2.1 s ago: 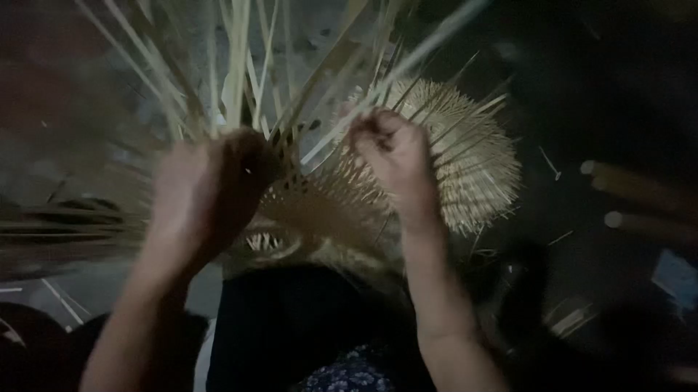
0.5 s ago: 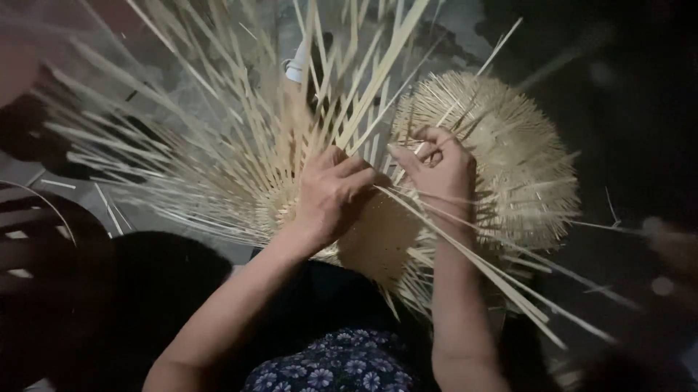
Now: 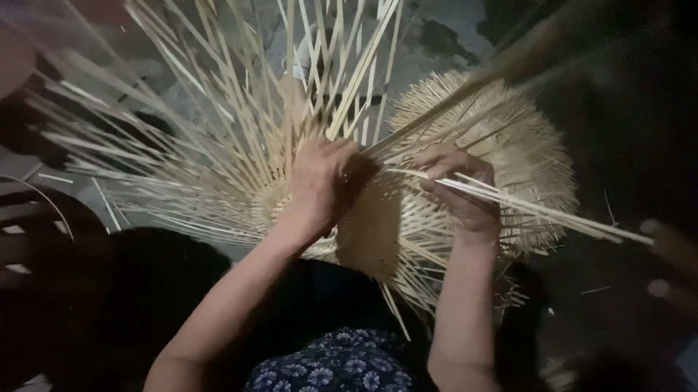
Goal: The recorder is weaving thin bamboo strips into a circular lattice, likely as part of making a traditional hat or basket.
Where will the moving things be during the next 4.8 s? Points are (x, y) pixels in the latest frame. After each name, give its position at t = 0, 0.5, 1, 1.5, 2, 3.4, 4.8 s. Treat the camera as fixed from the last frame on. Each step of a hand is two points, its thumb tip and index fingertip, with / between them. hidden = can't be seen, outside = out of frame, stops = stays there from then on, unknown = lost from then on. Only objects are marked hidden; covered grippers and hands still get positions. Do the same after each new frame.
left hand: (370, 161)/(358, 162) (387, 186)/(391, 178) (374, 172)/(374, 164) (382, 165)/(383, 140) (360, 142)/(345, 105) (385, 185)/(386, 171) (379, 181)/(372, 178)
right hand: (429, 183)/(438, 174) (428, 146)/(439, 150) (427, 162)/(436, 159) (430, 140)/(460, 112) (430, 139)/(431, 140) (436, 137)/(441, 134) (464, 141)/(477, 124)

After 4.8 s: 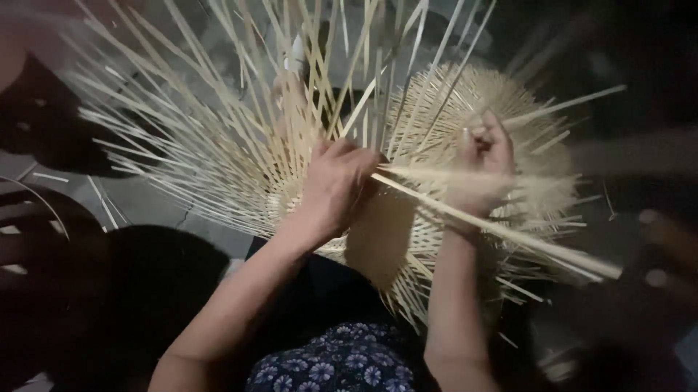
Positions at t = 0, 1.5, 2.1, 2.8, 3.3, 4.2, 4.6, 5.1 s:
left hand: (376, 175)/(369, 172) (386, 186)/(385, 182) (384, 174)/(389, 169) (384, 187)/(394, 176) (380, 168)/(384, 162) (388, 159)/(396, 135) (391, 157)/(388, 147) (381, 149)/(351, 83)
right hand: (462, 134)/(475, 116) (435, 143)/(446, 132) (420, 160)/(432, 148) (440, 138)/(446, 128) (428, 158)/(440, 152) (427, 147)/(433, 142) (411, 155)/(422, 145) (438, 136)/(441, 136)

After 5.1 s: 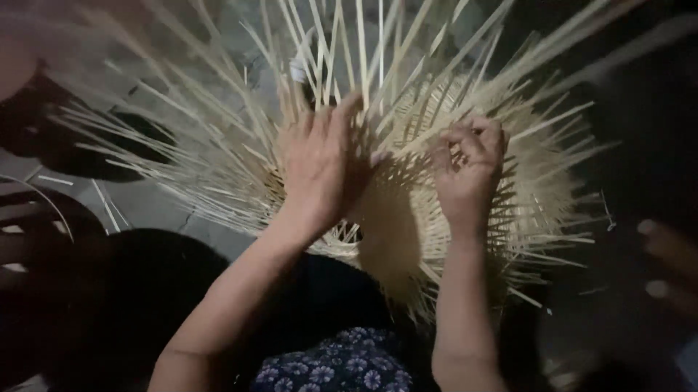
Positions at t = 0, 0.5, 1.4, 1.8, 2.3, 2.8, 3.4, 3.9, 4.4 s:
partly woven bamboo lattice with long loose strips: (365, 201) (369, 205) (366, 212) (368, 211) (374, 212) (376, 213) (375, 211) (372, 212) (365, 211)
left hand: (381, 155)/(353, 92) (383, 177)/(374, 158) (388, 180)/(388, 177) (394, 189)/(389, 176) (394, 183)/(393, 177) (395, 181)/(398, 179) (384, 176)/(381, 183) (385, 185)/(394, 176) (383, 189)/(395, 178)
right hand: (437, 143)/(439, 143) (440, 139)/(450, 134) (434, 139)/(442, 134) (429, 154)/(441, 157) (440, 125)/(474, 97) (405, 145)/(423, 129) (430, 131)/(444, 106) (438, 129)/(439, 120) (423, 145)/(427, 138)

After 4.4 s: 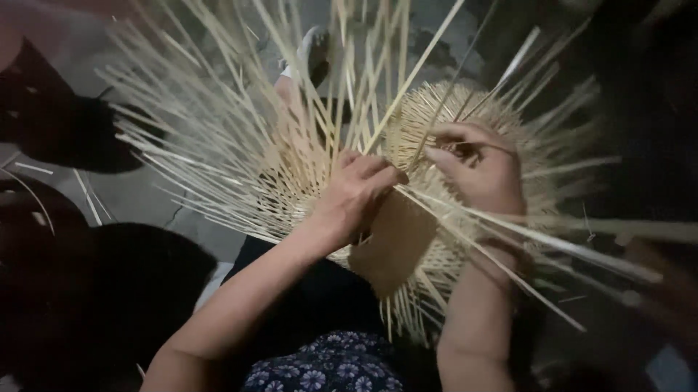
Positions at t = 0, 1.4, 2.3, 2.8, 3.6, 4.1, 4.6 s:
partly woven bamboo lattice with long loose strips: (371, 212) (382, 211) (378, 213) (378, 213) (382, 210) (502, 39) (354, 196)
left hand: (389, 192)/(402, 181) (382, 162)/(370, 159) (386, 168)/(376, 171) (385, 181)/(379, 173) (388, 168)/(354, 111) (431, 13)/(412, 14) (369, 154)/(363, 127)
right hand: (432, 150)/(436, 142) (431, 117)/(439, 118) (453, 178)/(442, 170) (422, 125)/(427, 98) (426, 120)/(437, 117) (585, 51)/(612, 46) (423, 118)/(435, 112)

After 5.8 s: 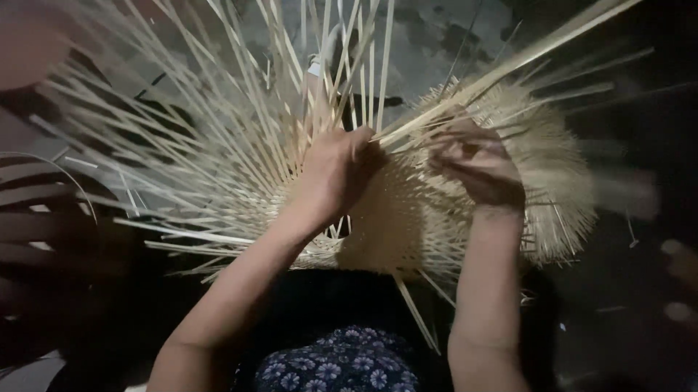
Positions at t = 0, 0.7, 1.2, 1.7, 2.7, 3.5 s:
left hand: (382, 156)/(368, 155) (389, 172)/(396, 168) (391, 180)/(401, 173) (389, 160)/(382, 152) (403, 170)/(411, 165) (373, 138)/(357, 136)
right hand: (444, 144)/(437, 142) (437, 123)/(444, 116) (406, 136)/(415, 118) (441, 170)/(447, 163) (446, 148)/(451, 142) (469, 116)/(465, 103)

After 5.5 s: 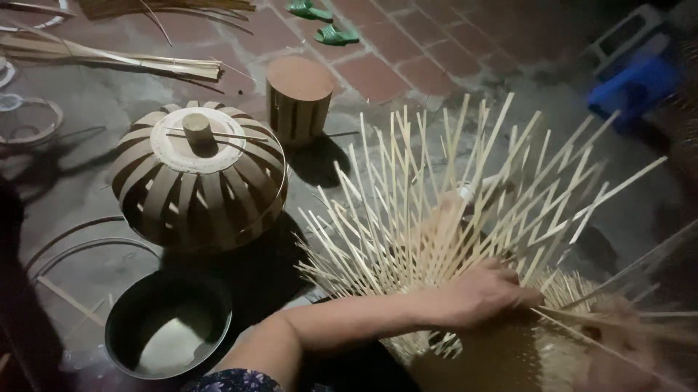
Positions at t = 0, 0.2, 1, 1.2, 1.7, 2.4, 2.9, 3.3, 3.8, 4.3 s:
partly woven bamboo lattice with long loose strips: (469, 321) (473, 325) (496, 352) (483, 358) (478, 348) (481, 355) (477, 350) stops
left hand: (522, 312)/(539, 303) (530, 321)/(539, 314) (526, 332)/(536, 335) (530, 347)/(536, 348) (520, 330)/(528, 305) (523, 341)/(522, 341) (522, 330)/(516, 322) (519, 336)/(519, 329) (513, 327)/(521, 319) (514, 323)/(516, 314)

